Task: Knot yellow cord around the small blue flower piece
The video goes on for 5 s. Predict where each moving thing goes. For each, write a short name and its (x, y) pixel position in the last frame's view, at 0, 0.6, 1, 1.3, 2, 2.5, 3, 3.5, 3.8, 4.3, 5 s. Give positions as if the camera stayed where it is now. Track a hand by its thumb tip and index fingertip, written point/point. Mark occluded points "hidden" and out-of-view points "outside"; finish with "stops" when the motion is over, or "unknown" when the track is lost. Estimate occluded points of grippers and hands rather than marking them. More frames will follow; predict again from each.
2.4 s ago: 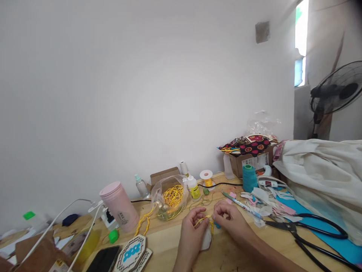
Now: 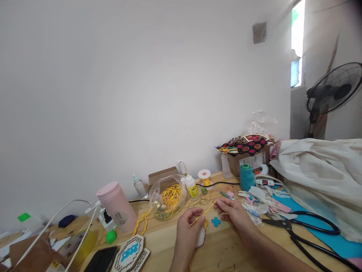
yellow cord: (205, 214) (204, 220) (206, 218) (207, 221) (206, 220) (206, 221) (209, 221) (207, 219) (206, 221) (210, 222) (209, 223)
left hand: (206, 216)/(203, 210) (206, 216)/(203, 211) (206, 217)/(203, 212) (207, 218)/(203, 211) (206, 217)/(204, 212) (204, 216)/(204, 212) (208, 222)/(208, 219) (208, 220)/(207, 221) (207, 219)/(206, 220) (211, 222)/(209, 223) (208, 219)/(210, 224)
right hand: (216, 200)/(215, 205) (215, 207)/(209, 199) (210, 217)/(205, 222) (210, 217)/(214, 230) (211, 215)/(207, 223) (212, 217)/(209, 225) (215, 215)/(210, 221) (215, 216)/(210, 222) (215, 217)/(209, 223) (217, 214)/(213, 220) (218, 214)/(214, 221)

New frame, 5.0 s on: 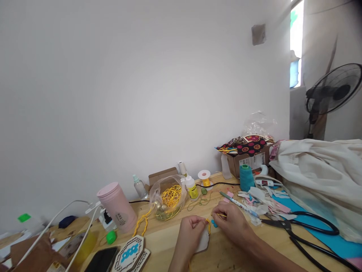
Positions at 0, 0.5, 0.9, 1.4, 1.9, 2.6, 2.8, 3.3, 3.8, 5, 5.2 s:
right hand: (217, 214)/(214, 221) (216, 213)/(211, 220) (215, 214)/(210, 220) (214, 211)/(210, 217) (210, 218)/(208, 224) (212, 217)/(213, 223) stops

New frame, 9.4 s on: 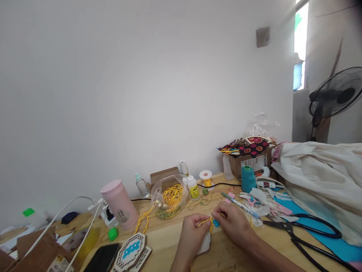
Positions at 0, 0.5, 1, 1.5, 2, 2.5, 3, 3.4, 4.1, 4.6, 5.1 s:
left hand: (212, 221)/(212, 220) (212, 221)/(214, 223) (208, 217)/(209, 219) (210, 218)/(211, 222) (210, 215)/(210, 224) (211, 216)/(212, 223) (211, 217)/(211, 222) (210, 219)/(211, 220) (209, 219)/(206, 209) stops
right hand: (215, 212)/(216, 217) (215, 213)/(216, 219) (215, 205)/(216, 214) (211, 216)/(206, 217) (212, 230)/(203, 216) (213, 222)/(207, 217) (213, 221)/(213, 224) (213, 221)/(213, 224) (213, 221)/(212, 225) (210, 220)/(206, 226) (212, 216)/(212, 216)

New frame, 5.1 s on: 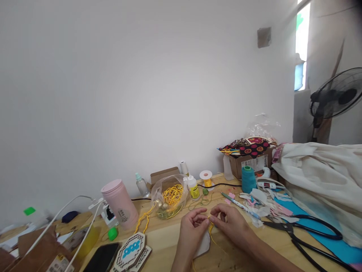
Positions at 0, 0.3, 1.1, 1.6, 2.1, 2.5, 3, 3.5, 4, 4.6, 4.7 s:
left hand: (211, 219)/(207, 210) (210, 218)/(206, 209) (212, 222)/(209, 212) (212, 221)/(208, 212) (209, 220)/(206, 211) (206, 218)/(204, 211) (207, 217)/(204, 211) (208, 217)/(206, 211) (212, 221)/(210, 219) (214, 221)/(211, 223) (213, 220)/(211, 223)
right hand: (212, 216)/(212, 216) (213, 220)/(212, 222) (213, 217)/(211, 224) (218, 221)/(214, 222) (222, 232)/(216, 231) (229, 237)/(224, 242) (216, 199)/(215, 209) (212, 220)/(210, 226) (216, 209)/(215, 219) (218, 206)/(215, 214) (218, 205)/(215, 213)

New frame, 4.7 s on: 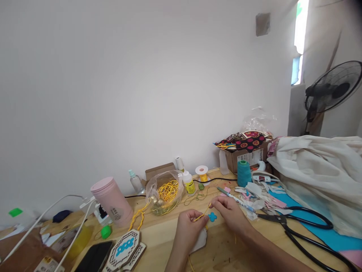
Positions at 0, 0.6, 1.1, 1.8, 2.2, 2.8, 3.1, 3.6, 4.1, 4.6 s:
left hand: (208, 215)/(206, 219) (208, 216)/(206, 221) (207, 217)/(209, 219) (204, 216)/(206, 227) (205, 215)/(209, 219) (204, 213)/(205, 214) stops
right hand: (213, 201)/(210, 209) (206, 211)/(203, 211) (209, 210)/(210, 218) (208, 211)/(208, 218) (209, 208)/(210, 217) (208, 211)/(208, 217) stops

